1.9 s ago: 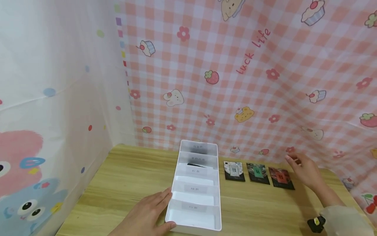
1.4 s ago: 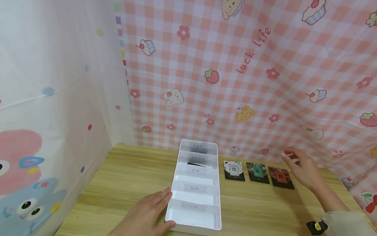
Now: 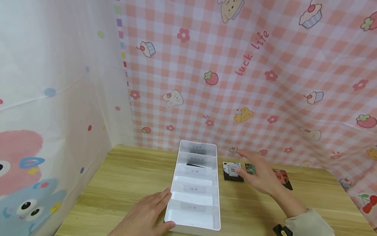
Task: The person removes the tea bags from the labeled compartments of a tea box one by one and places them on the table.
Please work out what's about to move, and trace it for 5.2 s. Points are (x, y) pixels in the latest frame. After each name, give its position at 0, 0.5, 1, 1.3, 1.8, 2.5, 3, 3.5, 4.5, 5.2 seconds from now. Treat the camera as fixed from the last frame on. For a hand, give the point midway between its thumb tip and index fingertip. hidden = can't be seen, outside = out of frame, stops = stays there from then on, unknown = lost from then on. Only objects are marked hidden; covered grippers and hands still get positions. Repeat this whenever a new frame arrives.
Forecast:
teal and black tea bag: (195, 165) (195, 165) (195, 165) (195, 165) (195, 165) (196, 165) (196, 165) (198, 160) (219, 156) (241, 173)
right hand: (233, 158) (217, 160) (209, 160) (203, 158) (196, 162) (195, 168) (196, 167) (198, 159) (221, 152) (241, 164)

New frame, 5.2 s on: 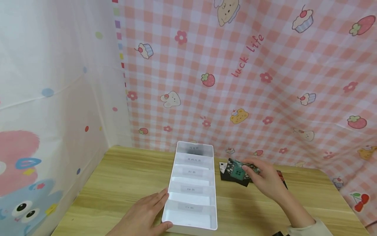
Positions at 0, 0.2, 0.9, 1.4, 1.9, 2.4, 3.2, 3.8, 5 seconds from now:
teal and black tea bag: (237, 172) (240, 177) (238, 193) (235, 195) (233, 198) (233, 197) (228, 198) stops
right hand: (238, 163) (241, 168) (235, 181) (233, 182) (230, 184) (230, 184) (237, 176) (237, 164) (209, 150)

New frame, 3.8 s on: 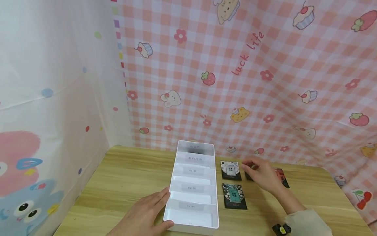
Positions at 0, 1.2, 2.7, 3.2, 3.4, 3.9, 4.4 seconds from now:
right hand: (238, 163) (209, 149) (193, 154) (194, 154) (195, 154) (194, 153) (196, 149)

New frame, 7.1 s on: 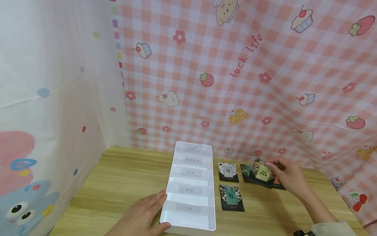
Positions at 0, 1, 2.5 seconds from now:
yellow and black tea bag: (263, 173) (261, 197) (258, 199)
right hand: (261, 162) (256, 183) (252, 182)

